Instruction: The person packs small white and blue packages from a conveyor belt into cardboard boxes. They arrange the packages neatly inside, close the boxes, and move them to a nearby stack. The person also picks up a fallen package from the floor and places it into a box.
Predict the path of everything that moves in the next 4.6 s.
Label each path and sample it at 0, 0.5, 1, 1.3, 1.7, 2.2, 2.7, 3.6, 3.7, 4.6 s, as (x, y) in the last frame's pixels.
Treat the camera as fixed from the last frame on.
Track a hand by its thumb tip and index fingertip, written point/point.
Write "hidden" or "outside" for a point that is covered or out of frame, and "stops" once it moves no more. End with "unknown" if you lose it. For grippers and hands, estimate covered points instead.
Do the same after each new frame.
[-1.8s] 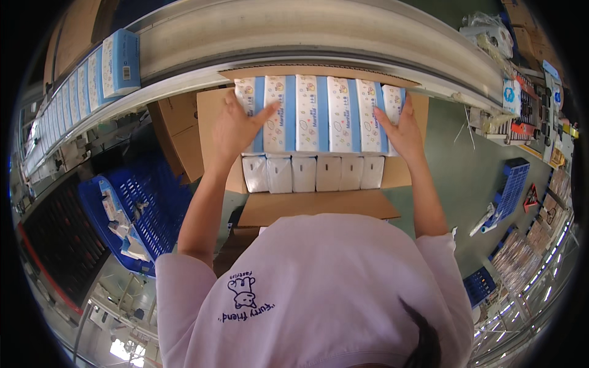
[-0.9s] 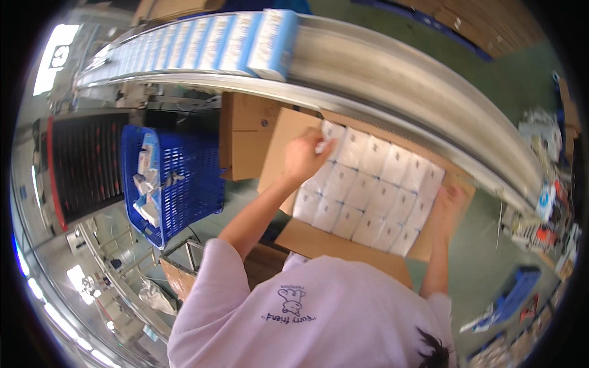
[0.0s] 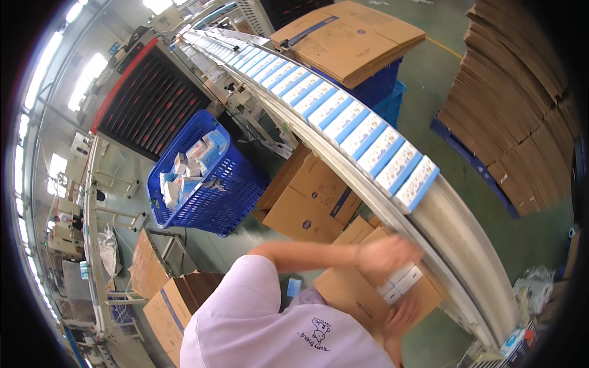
brown cardboard box: (377, 287) (382, 292) outside outside outside hidden hidden hidden hidden hidden
left hand: (401, 273)/(424, 255) (363, 239)/(352, 226) (423, 352)/(413, 351) outside outside/(473, 367) (511, 356)/(504, 353) unknown
right hand: (390, 313)/(402, 303) (437, 328)/(437, 324) outside outside outside unknown

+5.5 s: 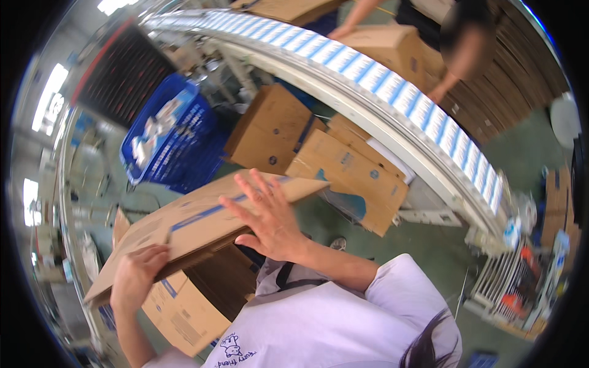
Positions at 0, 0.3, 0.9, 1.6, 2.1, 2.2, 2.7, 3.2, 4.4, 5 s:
brown cardboard box: (202, 225) (352, 167) (331, 137) (273, 110) (301, 141) (300, 140) (307, 162) (291, 173) stops
row of six tissue packs: hidden hidden hidden hidden hidden hidden hidden (321, 66) (294, 167) (289, 175)
left hand: (158, 265)/(163, 256) (280, 165)/(300, 148) (352, 163)/(372, 144) (233, 77)/(249, 92) (259, 111)/(266, 102) (254, 106)/(261, 106) (260, 133)/(267, 131) (304, 54)/(289, 50) (295, 158)/(304, 151) (271, 181)/(295, 173)
right hand: (235, 238)/(227, 198) (410, 179)/(461, 181) (345, 225)/(357, 213) (323, 150)/(337, 140) (349, 145)/(369, 136) (361, 173)/(380, 176) (370, 202)/(380, 204) (361, 79)/(378, 92) (306, 171)/(317, 157) (296, 192)/(301, 200)

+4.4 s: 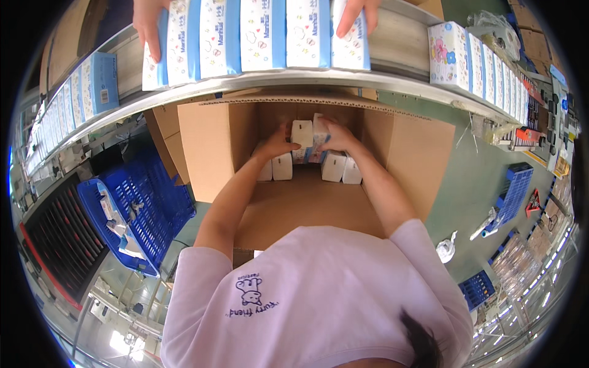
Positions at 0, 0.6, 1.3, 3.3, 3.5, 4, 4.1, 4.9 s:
brown cardboard box: (311, 167) (311, 167) (311, 167) (338, 98) (334, 113) (356, 97) (362, 97) (388, 98)
single white and blue tissue pack: hidden hidden hidden (273, 193) (269, 192) (212, 204) (212, 204) (219, 181)
row of six tissue packs: (308, 155) (308, 166) (350, 179) stops
left hand: (301, 145)/(296, 120) (293, 181)/(308, 152) (368, 188)/(378, 162) (287, 200)/(272, 203) (291, 185)/(272, 185) (260, 186)/(260, 187) (259, 184)/(257, 185) (258, 158)/(255, 165)
right hand: (321, 147)/(318, 120) (335, 184)/(344, 185) (498, 101)/(496, 95) (284, 111)/(302, 107) (273, 109)/(295, 102) (285, 108)/(305, 102) (293, 112)/(312, 106) (304, 107)/(326, 103)

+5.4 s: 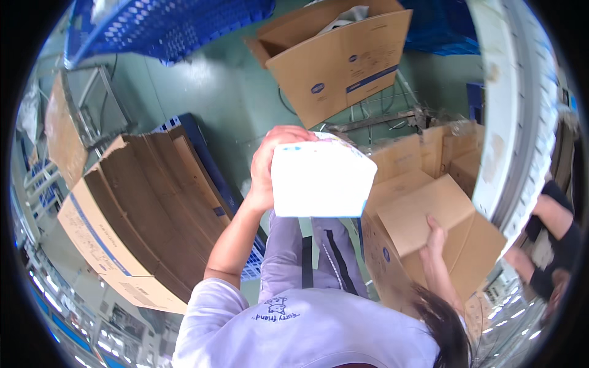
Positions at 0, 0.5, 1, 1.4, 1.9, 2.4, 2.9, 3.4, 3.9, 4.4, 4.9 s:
brown cardboard box: (423, 239) (414, 228) (397, 228) (397, 228) (397, 228) (397, 228) (397, 228) (397, 228) (397, 228) (397, 238) (404, 238)
single white and blue tissue pack: (320, 175) (457, 367) (494, 336) (505, 346) hidden (526, 332) (515, 340) (518, 341) hidden hidden hidden
left hand: (316, 174)/(302, 142) (447, 341)/(462, 330) (496, 309)/(498, 307) (504, 315)/(500, 325) (515, 291)/(511, 303) (515, 306)/(513, 304) (510, 315)/(507, 311) (505, 302)/(508, 304) (479, 167)/(474, 169) (420, 237)/(431, 209) (415, 219)/(419, 197)
right hand: (429, 216)/(428, 212) (424, 208)/(412, 198) (472, 350)/(488, 336) (481, 351)/(495, 345) (494, 346)/(507, 342) (488, 364)/(526, 331) outside/(522, 330) (488, 360)/(512, 334) (456, 318)/(467, 307) (413, 307)/(420, 303) (402, 290)/(409, 284)

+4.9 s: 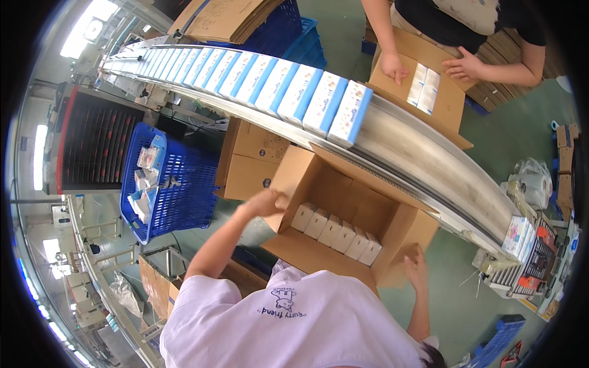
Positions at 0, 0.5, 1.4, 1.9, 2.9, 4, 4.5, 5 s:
row of six tissue packs: (290, 90) (354, 122) (345, 222) (345, 223) (345, 216) stops
row of six tissue packs: hidden hidden (246, 74) (246, 74) (369, 124) (353, 203) (359, 196) (357, 193)
row of six tissue packs: hidden hidden hidden hidden (225, 73) (225, 73) (225, 73) (307, 100)
left hand: (285, 208)/(283, 195) (312, 93)/(283, 88) (335, 213)/(316, 189) (332, 221)/(342, 200) (338, 106)/(314, 89) (342, 198)/(351, 177) (344, 201)/(339, 182) (273, 69)/(244, 72)
right hand: (407, 256)/(420, 245) (416, 144)/(426, 144) (363, 229)/(388, 229) (370, 210)/(375, 207) (415, 140)/(434, 144) (364, 211)/(379, 195) (371, 207)/(385, 211) (399, 137)/(401, 133)

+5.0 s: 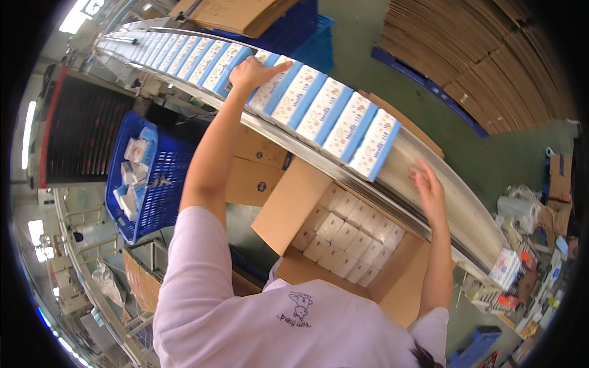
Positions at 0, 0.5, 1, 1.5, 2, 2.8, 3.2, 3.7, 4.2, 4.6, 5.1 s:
row of six tissue packs: (318, 109) (397, 189) (327, 267) (334, 271) stops
row of six tissue packs: (195, 59) (195, 59) (195, 59) (195, 59) (317, 110) (354, 255) (344, 243) (354, 244) (354, 244) (354, 244) hidden
row of six tissue packs: hidden hidden hidden hidden (196, 55) (196, 55) (196, 55) (235, 71) (361, 142) (392, 182) (357, 235)
left hand: (291, 73)/(254, 70) (355, 178)/(338, 133) (318, 241)/(303, 233) (275, 157)/(270, 146) (284, 83)/(255, 70) (329, 232)/(314, 208) (344, 218)/(331, 212) (193, 69)/(185, 63) (314, 112)/(297, 93) (349, 187)/(342, 150) (338, 239)/(341, 199)
right hand: (419, 174)/(420, 168) (447, 244)/(484, 239) (363, 271)/(372, 277) (402, 250)/(404, 233) (416, 180)/(420, 170) (388, 271)/(412, 268) (378, 244)/(387, 237) (421, 179)/(421, 174) (418, 173)/(433, 166) (445, 243)/(487, 243) (388, 277)/(424, 255)

